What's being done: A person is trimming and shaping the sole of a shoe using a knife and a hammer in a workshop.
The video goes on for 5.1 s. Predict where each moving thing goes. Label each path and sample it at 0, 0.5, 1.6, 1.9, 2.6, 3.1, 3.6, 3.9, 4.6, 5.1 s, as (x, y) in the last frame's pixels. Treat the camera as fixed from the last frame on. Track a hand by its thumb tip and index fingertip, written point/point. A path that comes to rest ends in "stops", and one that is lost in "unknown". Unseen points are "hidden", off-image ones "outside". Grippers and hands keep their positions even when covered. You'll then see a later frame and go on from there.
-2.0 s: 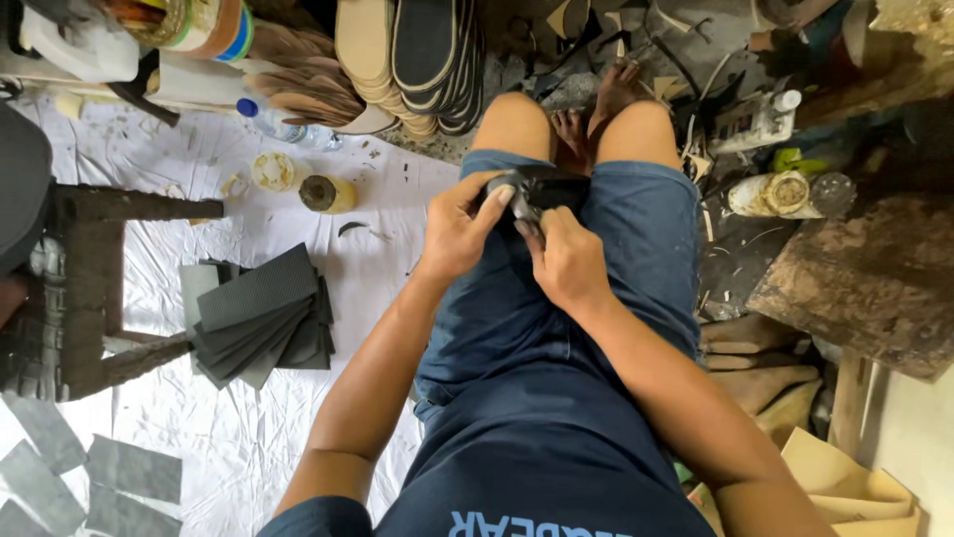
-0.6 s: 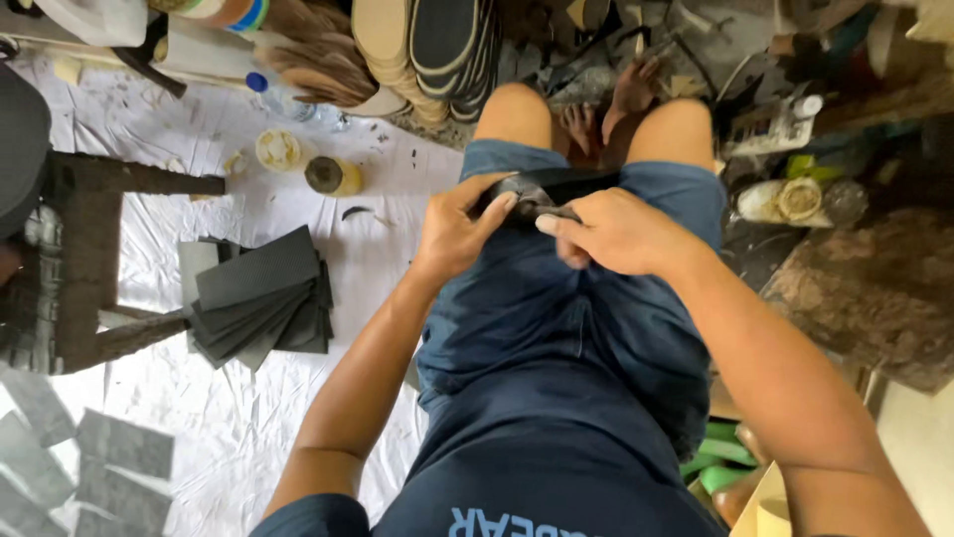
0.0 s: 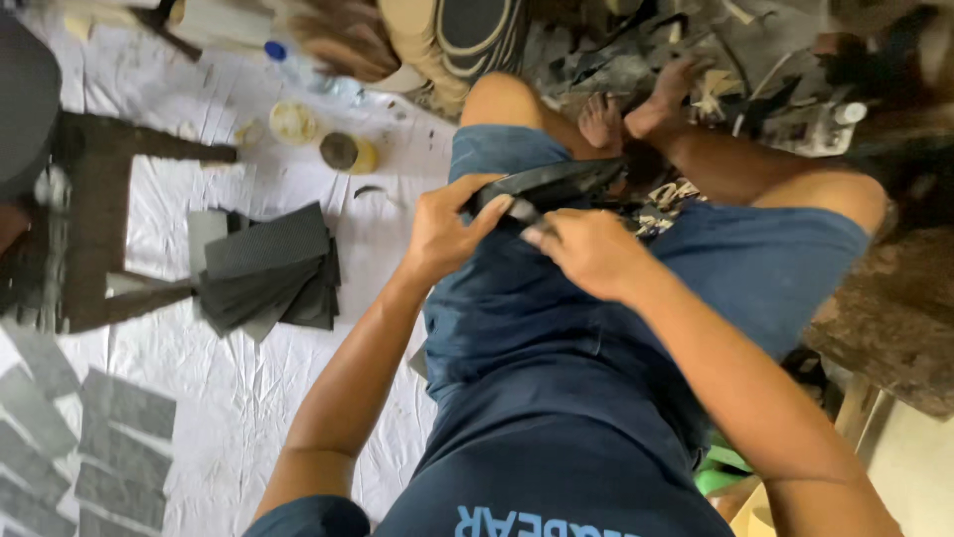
black shoe on a last: (552, 183) (541, 170) (558, 171) (555, 181) (537, 193) (619, 219) (627, 239) (632, 223) (638, 224) (650, 202)
small metal pincers: (534, 221) (519, 222) (533, 204) (537, 230) (658, 175) hidden hidden hidden hidden hidden
cobbler's hammer with wooden handle: hidden hidden hidden hidden outside outside (933, 205) (885, 295) (856, 263) (685, 162)
left hand: (509, 200)/(505, 176) (489, 190)/(485, 176) (493, 191)/(497, 179) (517, 200)/(512, 184) (525, 209)/(520, 189) (592, 252)/(599, 228) (619, 255)/(609, 233) (637, 241)/(600, 230) (629, 225)/(594, 215) (643, 207)/(608, 201)
right hand: (532, 237)/(552, 238) (511, 241)/(539, 248) (535, 221)/(564, 248) (530, 235)/(551, 240) (667, 207)/(660, 220) unknown

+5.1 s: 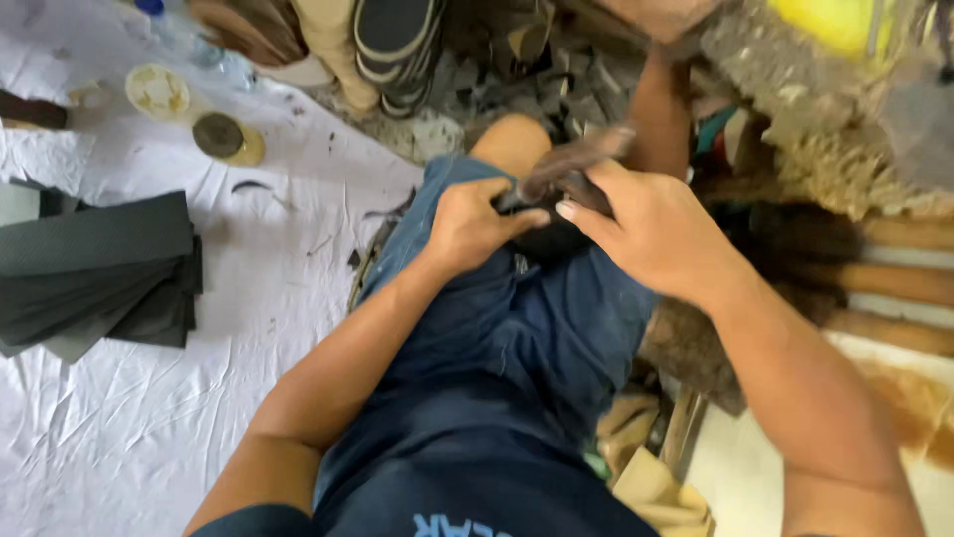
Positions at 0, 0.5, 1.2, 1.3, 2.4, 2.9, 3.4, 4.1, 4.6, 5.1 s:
black shoe on a last: (549, 221) (600, 214) (604, 324) (597, 326) (609, 321) (603, 328) (610, 328) (608, 327) (689, 277) (645, 277)
cobbler's hammer with wooden handle: (589, 179) (728, 270) (877, 430) (851, 409) (773, 344) (695, 365) (733, 375) (707, 414) (736, 376) (711, 345)
left hand: (543, 224)/(513, 217) (610, 238)/(595, 203) (631, 303)/(611, 258) (625, 307)/(604, 283) (644, 304)/(621, 281) (639, 316)/(618, 286) (646, 312)/(625, 283) (644, 311)/(622, 280) (666, 295)/(689, 262) (627, 286)/(641, 271)
right hand: (565, 211)/(593, 198) (704, 251)/(706, 239) (871, 375)/(898, 384) (815, 338)/(828, 342) (740, 312)/(727, 332) (686, 337)/(679, 358) (707, 327)/(695, 348) (689, 375)/(670, 377) (746, 353)/(721, 345) (687, 333)/(689, 363)

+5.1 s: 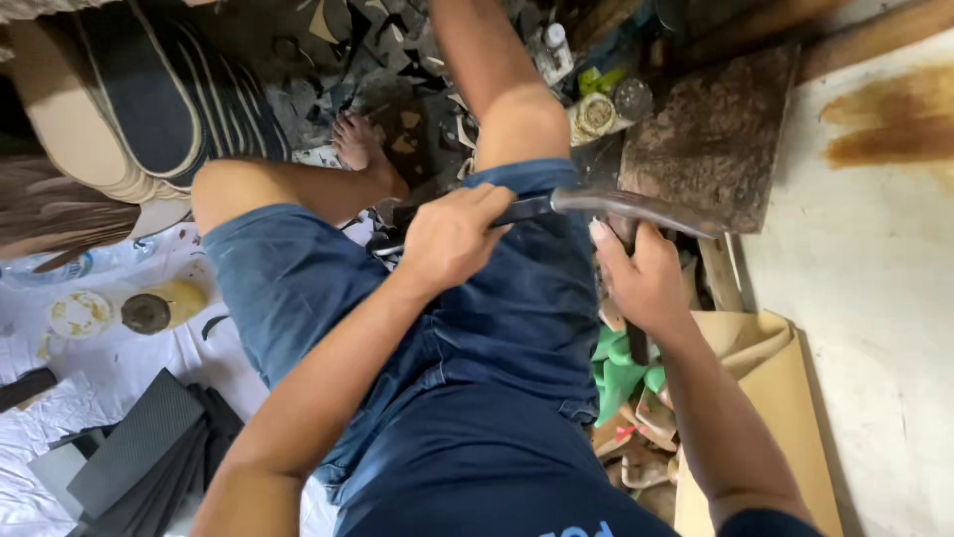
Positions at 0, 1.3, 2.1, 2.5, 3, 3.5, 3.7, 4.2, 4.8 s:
black shoe on a last: (522, 209) (513, 195) (280, 238) (248, 226) (272, 232) (266, 202) (274, 190) (347, 173) (391, 206)
cobbler's hammer with wooden handle: (626, 231) (623, 242) outside (471, 106) outside outside outside stops
left hand: (513, 228)/(512, 207) (504, 218)/(504, 189) (299, 255)/(271, 231) (260, 245)/(239, 226) (283, 246)/(260, 233) (208, 223)/(199, 209) (239, 222)/(224, 194) (360, 192)/(315, 126) (377, 187)/(362, 154)
right hand: (598, 234)/(623, 258) (604, 194)/(594, 222) outside (324, 212)/(376, 197) outside outside (367, 165)/(353, 112) (440, 132)/(443, 85) (437, 144)/(441, 136)

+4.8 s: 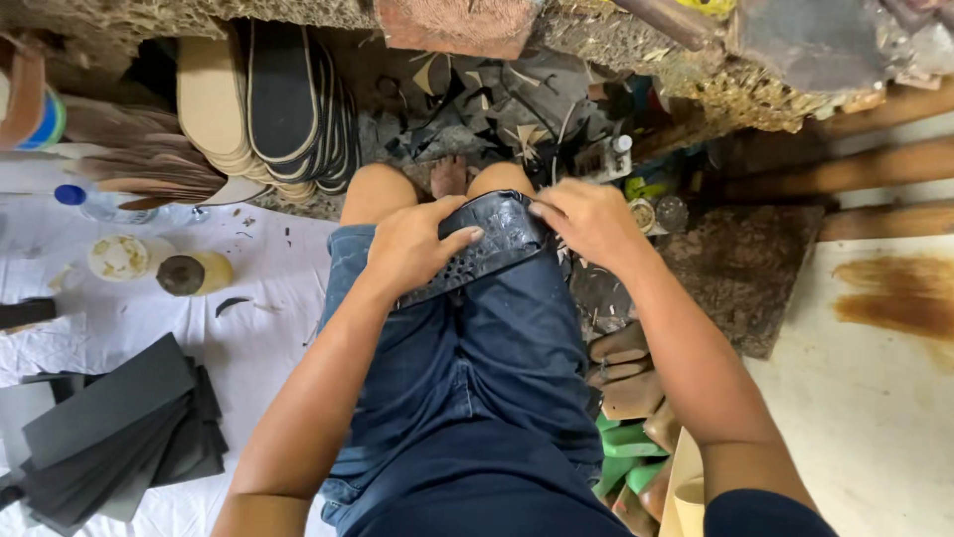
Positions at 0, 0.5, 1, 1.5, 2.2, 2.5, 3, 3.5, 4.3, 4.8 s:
black shoe on a last: (477, 246) (473, 245) (467, 248) (467, 248) (497, 241) (493, 241) (493, 258) (508, 253) (505, 273) (501, 273)
left hand: (477, 228)/(467, 197) (481, 227)/(471, 196) (480, 224)/(469, 192) (482, 224)/(475, 194) (492, 232)/(476, 203) (491, 234)/(473, 204) (489, 249)/(466, 220) (500, 256)/(476, 228) (494, 257)/(480, 241) (496, 264)/(481, 245)
right hand: (532, 208)/(537, 203) (572, 174)/(567, 174) (527, 179)/(528, 179) (519, 179)/(519, 179) (546, 218)/(554, 207) (558, 202)/(561, 209) (560, 220)/(575, 202) (571, 200)/(571, 197) (596, 225)/(594, 216) (558, 223)/(566, 217)

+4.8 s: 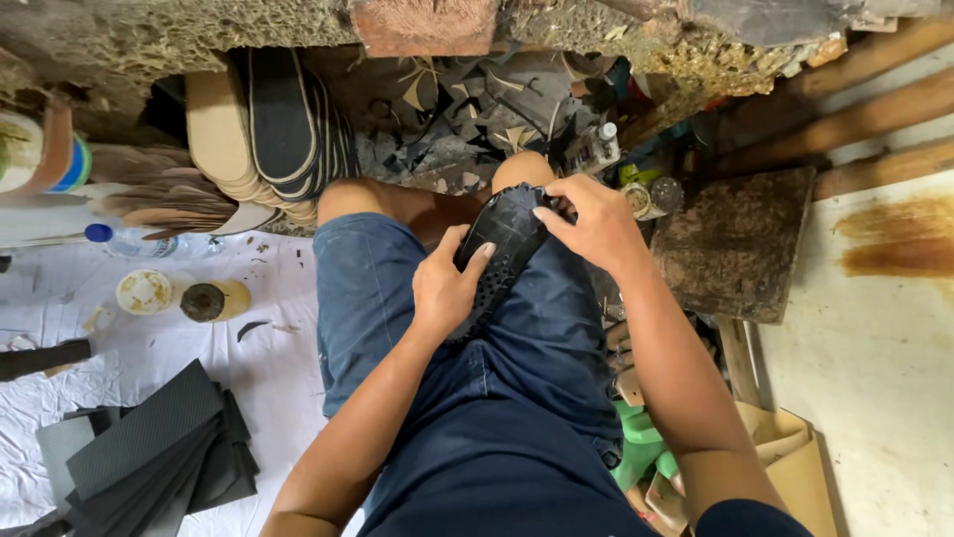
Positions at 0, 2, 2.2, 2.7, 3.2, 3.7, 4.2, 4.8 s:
black shoe on a last: (496, 254) (503, 197) (511, 205) (527, 207) (508, 213) (516, 215) (504, 230) (513, 223)
small metal pincers: hidden hidden hidden (573, 268) (532, 220) (543, 209) (530, 219) (539, 227)
left hand: (490, 245)/(475, 231) (496, 188)/(511, 176) (512, 201)/(524, 190) (513, 198)/(522, 181) (499, 204)/(513, 182) (512, 200)/(520, 182) (506, 190)/(515, 186) (521, 198)/(524, 185)
right hand: (544, 199)/(549, 192) outside (833, 121)/(783, 179) (557, 287)/(581, 288) (533, 228)/(549, 230) (553, 224)/(579, 226) (535, 235)/(561, 231) (547, 246)/(565, 240)

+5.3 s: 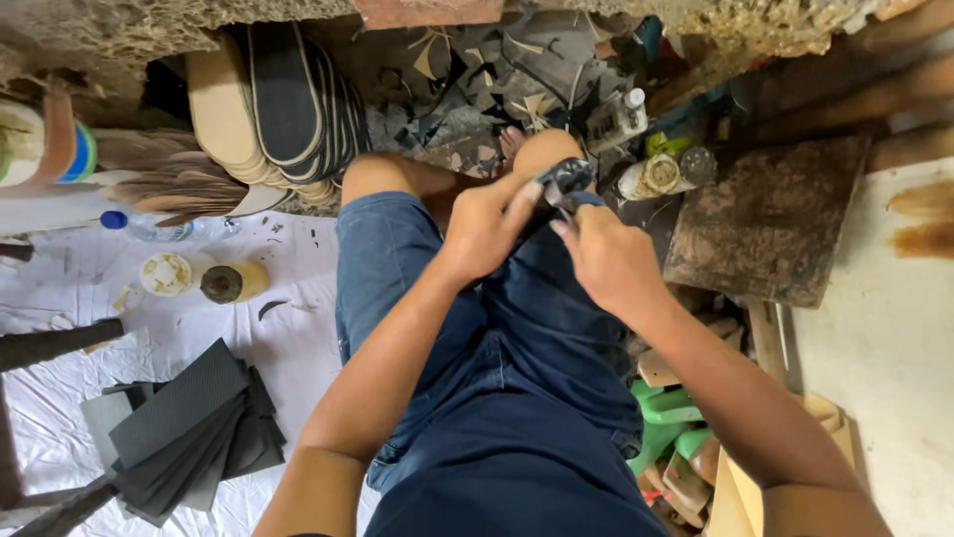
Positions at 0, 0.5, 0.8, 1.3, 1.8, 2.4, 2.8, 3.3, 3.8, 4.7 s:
black shoe on a last: (531, 212) (525, 226) (517, 232) (519, 227) (509, 235) (509, 235) (490, 238) (468, 244) (452, 239) (450, 247)
small metal pincers: (562, 207) (563, 214) (555, 212) (564, 200) (547, 213) (562, 202) (546, 205) (503, 204) (477, 216) (479, 261)
left hand: (537, 189)/(542, 172) (536, 197)/(545, 187) (527, 189)/(537, 182) (531, 182)/(538, 166) (528, 175)/(542, 173) (522, 194)/(528, 177) (510, 183)/(523, 168) (481, 174)/(495, 170) (470, 174)/(489, 175) (448, 196)/(468, 187)
right hand: (557, 231)/(585, 234) (561, 232)/(584, 238) (551, 233)/(580, 241) (559, 227)/(582, 226) (544, 234)/(568, 245) (554, 232)/(585, 240) (539, 226)/(572, 261) (499, 231)/(534, 239) (471, 238)/(502, 241) (471, 285)/(486, 285)

